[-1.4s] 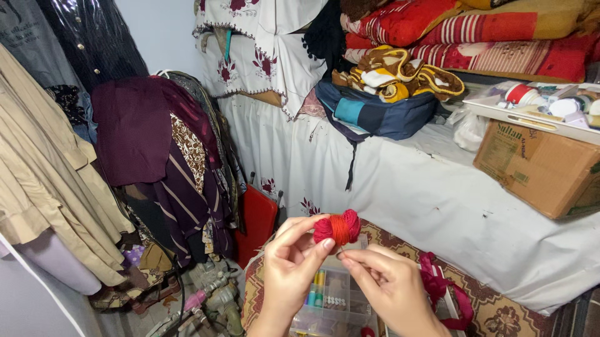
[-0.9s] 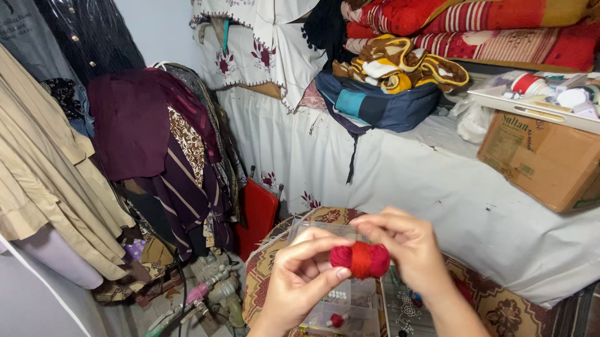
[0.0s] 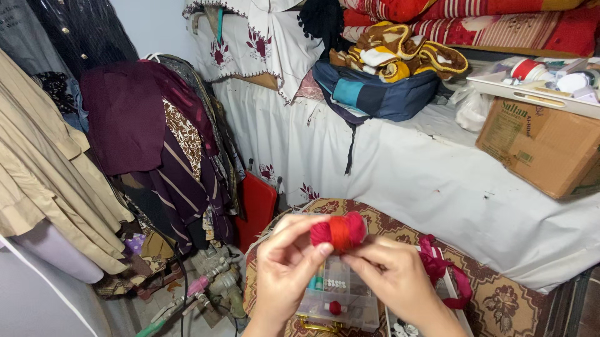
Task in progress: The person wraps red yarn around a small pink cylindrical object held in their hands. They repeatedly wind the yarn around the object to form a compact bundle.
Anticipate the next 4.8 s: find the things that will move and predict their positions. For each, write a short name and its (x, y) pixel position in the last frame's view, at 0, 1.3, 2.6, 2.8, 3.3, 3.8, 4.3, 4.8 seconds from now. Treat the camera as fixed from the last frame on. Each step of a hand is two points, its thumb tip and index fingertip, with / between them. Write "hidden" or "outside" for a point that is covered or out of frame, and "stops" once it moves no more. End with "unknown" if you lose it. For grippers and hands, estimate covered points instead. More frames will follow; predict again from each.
red yarn bundle with orange-red band: (338, 232) (356, 254) (363, 280) (339, 234) (366, 237) (341, 159) (349, 190) (340, 159)
left hand: (329, 248)/(326, 219) (343, 271)/(342, 237) (346, 292)/(352, 262) (331, 253)/(327, 224) (349, 254)/(353, 222) (332, 183)/(327, 145) (336, 205)/(341, 174) (329, 178)/(327, 145)
right hand: (350, 261)/(348, 250) (368, 261)/(362, 251) (369, 251)/(362, 243) (349, 272)/(347, 260) (390, 223)/(384, 211) (360, 204)/(356, 191) (364, 170)/(357, 158) (351, 191)/(351, 183)

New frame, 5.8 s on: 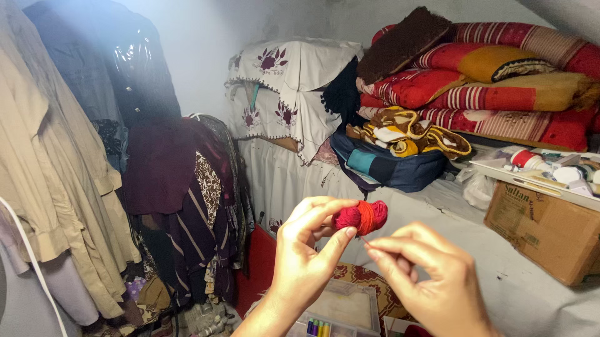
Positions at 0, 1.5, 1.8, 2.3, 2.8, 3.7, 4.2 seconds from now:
red yarn bundle with orange-red band: (362, 217) (381, 228) (370, 224) (396, 260) (369, 227) (373, 239) (373, 239)
left hand: (354, 231)/(355, 203) (365, 239)/(370, 213) (360, 236)/(362, 210) (379, 270)/(388, 242) (361, 240)/(362, 215) (362, 251)/(364, 225) (359, 250)/(362, 225)
right hand: (375, 254)/(371, 241) (385, 246)/(378, 225) (382, 256)/(381, 244) (400, 234)/(396, 221) (389, 251)/(390, 238) (392, 254)/(394, 241) (378, 265)/(374, 250)

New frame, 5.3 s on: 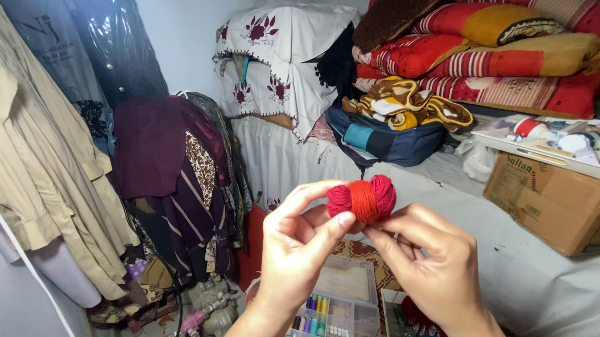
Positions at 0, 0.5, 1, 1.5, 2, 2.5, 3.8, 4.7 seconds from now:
red yarn bundle with orange-red band: (362, 200) (383, 231) (368, 216) (365, 230) (387, 260) (379, 255) (380, 271) (374, 259)
left hand: (348, 218)/(343, 185) (368, 247)/(370, 215) (354, 233)/(353, 203) (355, 244)/(356, 216) (368, 274)/(371, 241) (365, 272)/(366, 243) (367, 288)/(367, 255) (358, 273)/(358, 243)
right hand: (372, 233)/(376, 226) (412, 209)/(408, 194) (379, 244)/(371, 232) (398, 250)/(400, 240) (403, 256)/(393, 238) (406, 269)/(409, 255) (393, 283)/(384, 264) (380, 279)/(377, 258)

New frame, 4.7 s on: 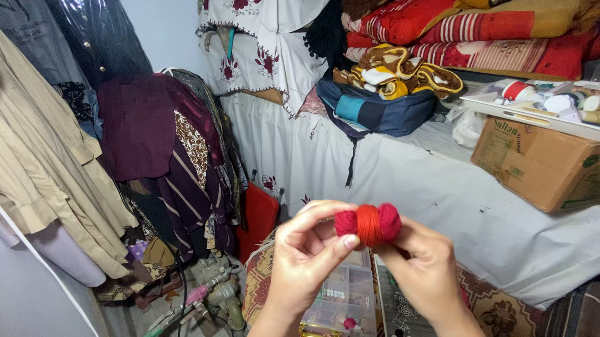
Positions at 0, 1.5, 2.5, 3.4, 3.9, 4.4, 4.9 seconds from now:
red yarn bundle with orange-red band: (367, 225) (361, 229) (376, 256) (333, 235) (323, 237) (322, 227) (327, 226)
small white spool with pink thread: (350, 323) (350, 323) (350, 323) (349, 311) (349, 316) (351, 246) (348, 238)
left hand: (353, 238)/(352, 210) (353, 243)/(350, 214) (380, 273)/(371, 242) (333, 245)/(336, 226) (325, 243)/(326, 229) (327, 235)/(324, 218) (336, 241)/(326, 214)
right hand: (374, 244)/(371, 224) (371, 260)/(360, 253) (386, 247)/(382, 238) (355, 311)/(355, 310) (355, 324)/(352, 311) (358, 259)/(353, 237) (358, 250)/(361, 235)

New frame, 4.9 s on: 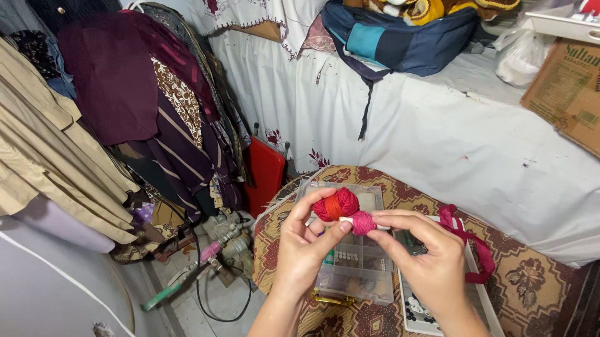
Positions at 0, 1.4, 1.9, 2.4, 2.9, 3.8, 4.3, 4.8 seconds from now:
red yarn bundle with orange-red band: (335, 205) (316, 208) (321, 209) (341, 217) (353, 232) (368, 248) (363, 236) (346, 223)
small white spool with pink thread: (362, 223) (349, 281) (352, 291) stops
left hand: (346, 225)/(333, 190) (323, 220)/(314, 196) (326, 220)/(322, 198) (335, 241)/(341, 202) (358, 250)/(360, 215) (361, 271)/(359, 227) (349, 252)/(347, 218) (335, 241)/(330, 209)
right hand: (374, 235)/(378, 217) (367, 277)/(365, 276) (371, 231)/(368, 230) (368, 241)/(365, 230) (377, 252)/(370, 234) (383, 218)/(376, 207) (371, 241)/(364, 225) (377, 262)/(371, 251)

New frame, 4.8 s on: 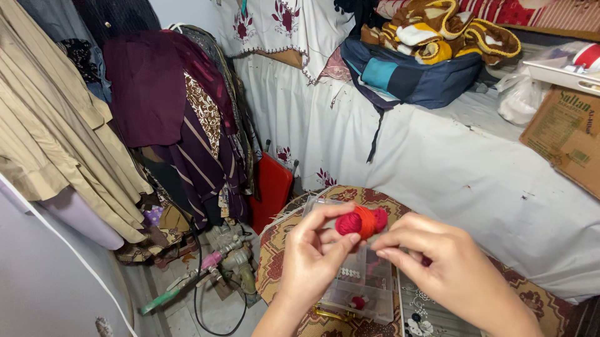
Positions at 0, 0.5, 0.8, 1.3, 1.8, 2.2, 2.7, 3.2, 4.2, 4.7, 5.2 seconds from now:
red yarn bundle with orange-red band: (363, 222) (373, 237) (374, 240) (385, 251) (383, 246) (357, 219) (360, 223) (387, 253) (379, 245) (361, 227) (368, 243)
left hand: (353, 236)/(350, 209) (363, 252)/(370, 218) (374, 258)/(370, 224) (381, 272)/(380, 232) (379, 265)/(379, 220) (358, 234)/(352, 204) (368, 242)/(357, 204) (382, 275)/(379, 231) (379, 270)/(377, 226) (364, 250)/(352, 213) (369, 265)/(360, 230)
right hand: (388, 256)/(383, 246) (394, 231)/(388, 218) (392, 229)/(385, 216) (397, 227)/(390, 215) (394, 230)/(384, 220) (370, 252)/(362, 242) (392, 249)/(388, 234) (386, 227)/(378, 215) (405, 233)/(401, 216) (370, 255)/(365, 245) (397, 253)/(395, 241)

